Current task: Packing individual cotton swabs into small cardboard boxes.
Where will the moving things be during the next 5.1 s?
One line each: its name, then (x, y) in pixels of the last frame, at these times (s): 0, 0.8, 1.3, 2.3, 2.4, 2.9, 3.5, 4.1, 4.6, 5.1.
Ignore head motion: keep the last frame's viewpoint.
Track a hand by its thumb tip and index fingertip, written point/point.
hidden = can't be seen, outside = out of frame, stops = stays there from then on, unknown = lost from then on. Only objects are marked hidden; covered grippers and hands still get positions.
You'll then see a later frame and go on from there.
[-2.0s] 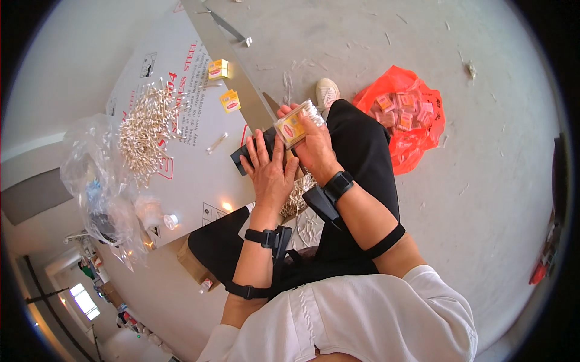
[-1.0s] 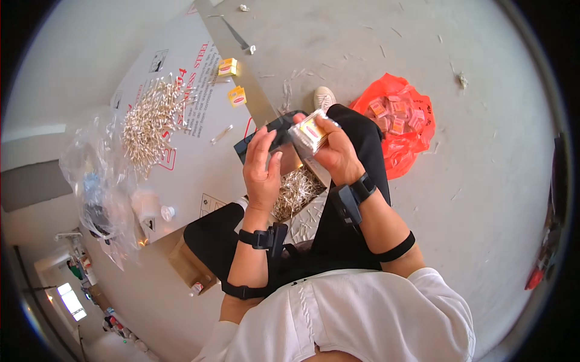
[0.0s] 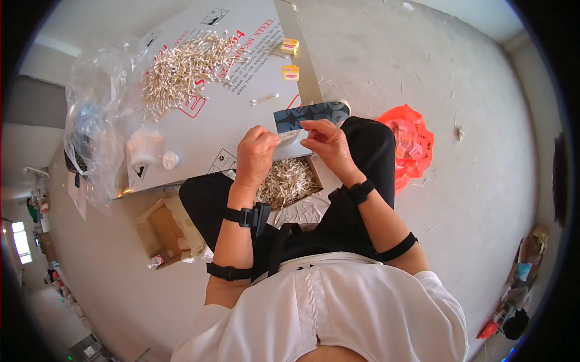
left hand: (276, 142)/(276, 140) (285, 137)/(284, 133) (278, 139)/(274, 137) (280, 146)/(277, 134) (277, 148)/(276, 134) (279, 147)/(278, 142) (277, 145)/(276, 142) (291, 139)/(277, 136) (292, 138)/(282, 135) (285, 136)/(281, 135)
right hand: (304, 140)/(302, 125) (291, 137)/(292, 133) (296, 135)/(295, 132) (292, 142)/(291, 134) (295, 144)/(292, 132) (295, 144)/(294, 139) (299, 139)/(298, 136) (297, 142)/(298, 136) (296, 140)/(295, 137) (298, 137)/(296, 135)

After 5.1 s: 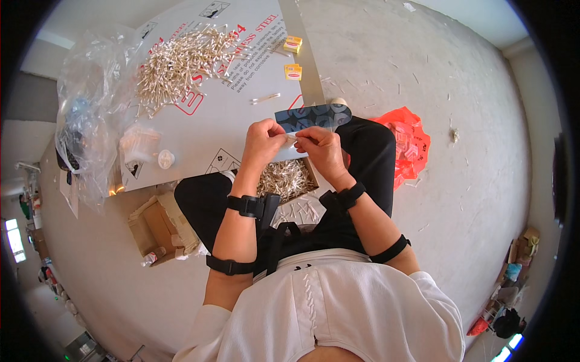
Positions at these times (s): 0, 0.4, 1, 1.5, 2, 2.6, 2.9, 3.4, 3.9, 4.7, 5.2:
clear packet of cotton swabs with yellow label: (290, 141) (290, 142) (288, 140) (289, 138) (290, 140) (291, 142) (291, 140) (293, 144) (289, 137) (280, 132) (285, 132)
left hand: (286, 137)/(282, 135) (284, 139)/(281, 138) (279, 144)/(276, 138) (276, 144)/(277, 144) (285, 140)/(283, 138) (283, 141)/(280, 141) (279, 138)/(275, 138) (285, 139)/(285, 140) (284, 139)/(281, 138) (291, 163)/(288, 133) (289, 164)/(292, 129)
right hand: (299, 138)/(297, 136) (294, 137)/(296, 138) (298, 138)/(299, 134) (300, 141)/(301, 140) (298, 139)/(299, 135) (303, 141)/(303, 138) (301, 136)/(303, 135) (300, 139)/(299, 140) (298, 137)/(299, 134) (295, 160)/(296, 155) (296, 158)/(296, 154)

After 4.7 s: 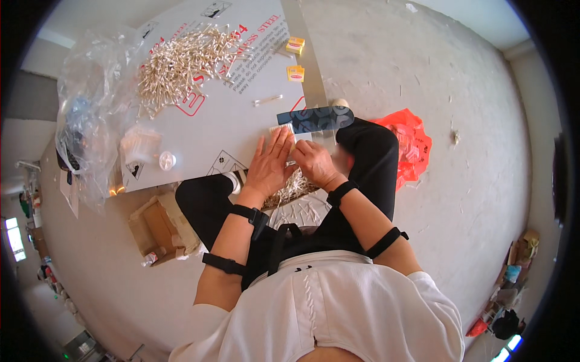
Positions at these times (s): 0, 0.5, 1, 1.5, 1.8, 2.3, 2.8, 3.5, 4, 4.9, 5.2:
clear packet of cotton swabs with yellow label: (283, 136) (287, 135) (281, 145) (283, 160) (289, 193) (284, 199) (299, 210) (306, 208) (300, 203) (294, 160) (291, 152)
left hand: (293, 167)/(291, 136) (291, 167)/(294, 132) (272, 132)/(282, 141) (297, 168)/(290, 152) (307, 196)/(298, 181) (294, 196)/(292, 187) (316, 217)/(312, 199) (311, 216)/(315, 200) (301, 204)/(310, 194) (285, 164)/(292, 153) (283, 157)/(285, 146)
right hand: (297, 163)/(299, 159) (298, 162)/(298, 157) (296, 163)/(296, 160) (304, 187)/(301, 181) (307, 210)/(304, 206) (294, 214)/(290, 212) (302, 210)/(295, 209) (304, 200)/(296, 197) (300, 200)/(290, 198) (302, 158)/(295, 160) (294, 160)/(291, 161)

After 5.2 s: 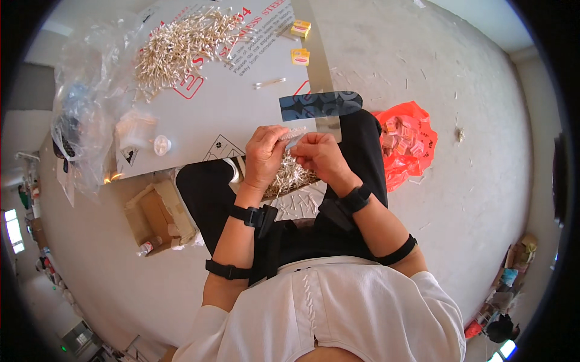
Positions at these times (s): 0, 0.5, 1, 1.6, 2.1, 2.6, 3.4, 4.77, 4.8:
clear packet of cotton swabs with yellow label: (292, 137) (287, 132) (285, 131) (288, 132) (285, 133) (285, 129) (281, 127) (279, 160) (279, 161)
left hand: (284, 141)/(286, 129) (288, 136)/(284, 123) (284, 129)/(286, 126) (284, 127)/(288, 126) (279, 132)/(285, 126) (271, 130)/(274, 126) (271, 148)/(273, 143) (260, 160)/(260, 157) (258, 162)/(259, 159)
right hand: (295, 146)/(293, 146) (290, 137)/(287, 121) (298, 127)/(291, 123) (297, 127)/(292, 126) (296, 127)/(291, 125) (297, 123)/(297, 121) (299, 140)/(299, 141) (296, 153)/(296, 151) (295, 155)/(295, 153)

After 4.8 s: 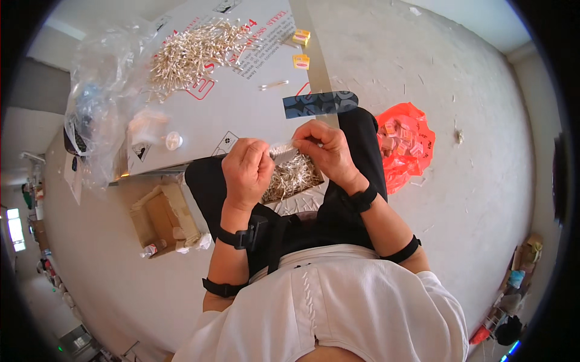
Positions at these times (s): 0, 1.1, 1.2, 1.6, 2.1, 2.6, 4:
left hand: (264, 150)/(264, 146) (278, 155)/(274, 139) (277, 157)/(274, 140) (271, 155)/(274, 144) (271, 152)/(274, 140) (274, 154)/(268, 135) (276, 145)/(274, 136)
right hand: (297, 144)/(297, 142) (287, 157)/(284, 147) (286, 158)/(285, 146) (284, 160)/(286, 149) (283, 152)/(284, 143) (298, 138)/(290, 135) (298, 139)/(299, 140)

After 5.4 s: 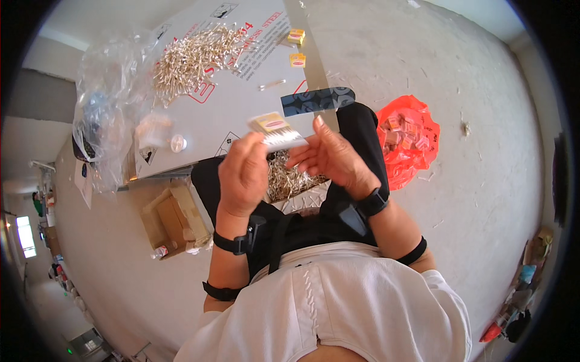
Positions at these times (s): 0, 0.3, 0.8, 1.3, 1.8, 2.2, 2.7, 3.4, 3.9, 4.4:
clear packet of cotton swabs with yellow label: (276, 131) (287, 144) (289, 164) (286, 165) (283, 158) (285, 144) (290, 136) (294, 128) (281, 125) (287, 115)
left hand: (262, 151)/(265, 141) (278, 172)/(260, 148) (301, 170)/(291, 150) (306, 171)/(296, 151) (296, 163)/(289, 148) (289, 152)/(284, 135) (290, 141)/(291, 127) (284, 138)/(283, 142) (275, 128)/(272, 136) (279, 117)/(284, 119)
right hand: (312, 121)/(294, 152) (291, 150)/(281, 148) (289, 166)/(277, 150) (287, 168)/(276, 153) (288, 164)/(276, 151) (287, 151)/(279, 136) (293, 139)/(291, 126) (288, 137)/(287, 133) (283, 136)/(284, 136) (286, 124)/(288, 127)

